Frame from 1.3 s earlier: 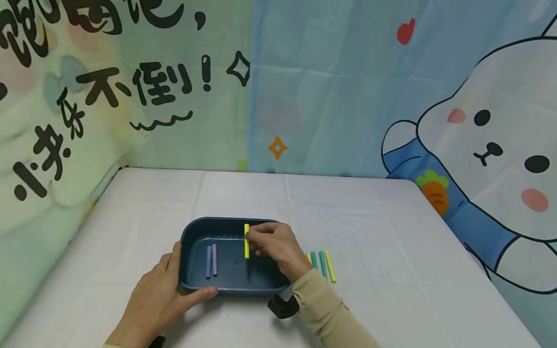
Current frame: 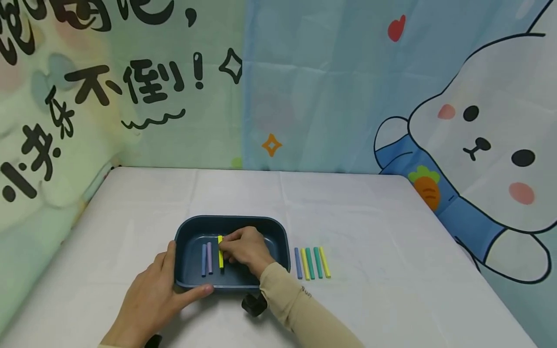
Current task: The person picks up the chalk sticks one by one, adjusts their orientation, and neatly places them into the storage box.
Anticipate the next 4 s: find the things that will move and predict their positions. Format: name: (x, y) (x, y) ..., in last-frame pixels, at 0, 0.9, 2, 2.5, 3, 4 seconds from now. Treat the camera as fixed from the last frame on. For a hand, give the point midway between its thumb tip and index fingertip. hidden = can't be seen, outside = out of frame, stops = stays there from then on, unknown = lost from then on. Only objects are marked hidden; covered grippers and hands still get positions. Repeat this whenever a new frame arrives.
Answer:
right hand: (243, 243) (242, 249) (238, 249) (249, 241) (265, 236) (309, 230)

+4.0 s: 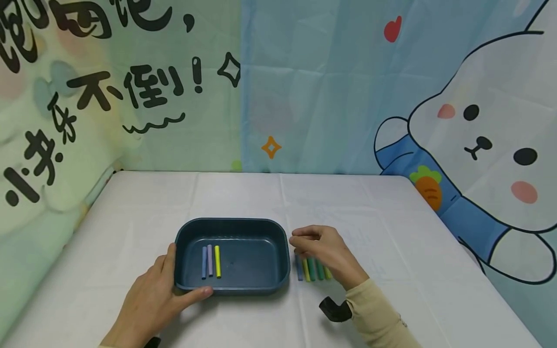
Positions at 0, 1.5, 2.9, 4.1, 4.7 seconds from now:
pale yellow chalk stick: (326, 269) (325, 263) (320, 250) (282, 237) (264, 234)
right hand: (309, 231) (338, 251) (334, 237) (299, 225) (283, 221)

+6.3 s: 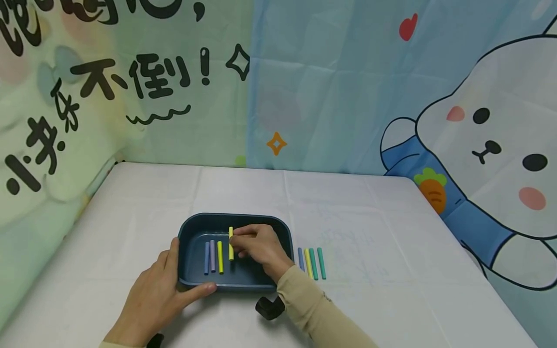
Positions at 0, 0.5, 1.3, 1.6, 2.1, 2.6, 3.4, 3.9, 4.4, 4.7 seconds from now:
pale yellow chalk stick: (231, 243) (230, 251) (225, 255) stops
right hand: (252, 233) (251, 241) (247, 247) (245, 247) (243, 248) (244, 246) (258, 235) (274, 230) (295, 228) (310, 228)

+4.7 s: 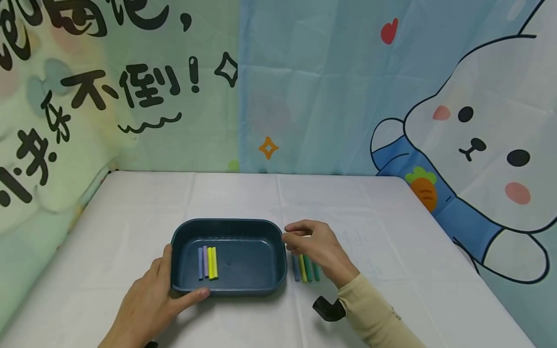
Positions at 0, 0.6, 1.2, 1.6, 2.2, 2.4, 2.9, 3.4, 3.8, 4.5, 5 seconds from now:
green chalk stick: (316, 270) (316, 270) (316, 270) (316, 270) (315, 265) (316, 265) (316, 263) (314, 260) (311, 254) (301, 243) (288, 238)
right hand: (301, 229) (324, 237) (332, 246) (330, 251) (330, 253) (330, 252) (330, 250) (329, 247) (326, 241) (316, 230) (305, 226)

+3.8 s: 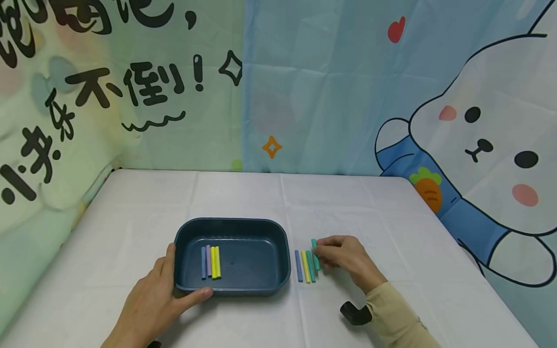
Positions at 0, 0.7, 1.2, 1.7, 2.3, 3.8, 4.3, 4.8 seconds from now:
green chalk stick: (315, 254) (305, 243) (292, 239) (278, 236) (262, 231) (230, 247) (228, 252) (226, 255)
right hand: (330, 241) (320, 230) (309, 226) (296, 223) (282, 219) (252, 235) (250, 240) (248, 245)

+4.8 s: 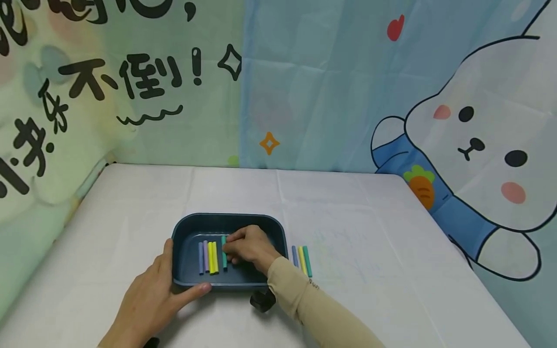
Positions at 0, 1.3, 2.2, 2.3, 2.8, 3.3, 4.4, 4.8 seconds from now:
right hand: (246, 241) (242, 242) (249, 234) (251, 234) (267, 231) (289, 227) (324, 242) (325, 245)

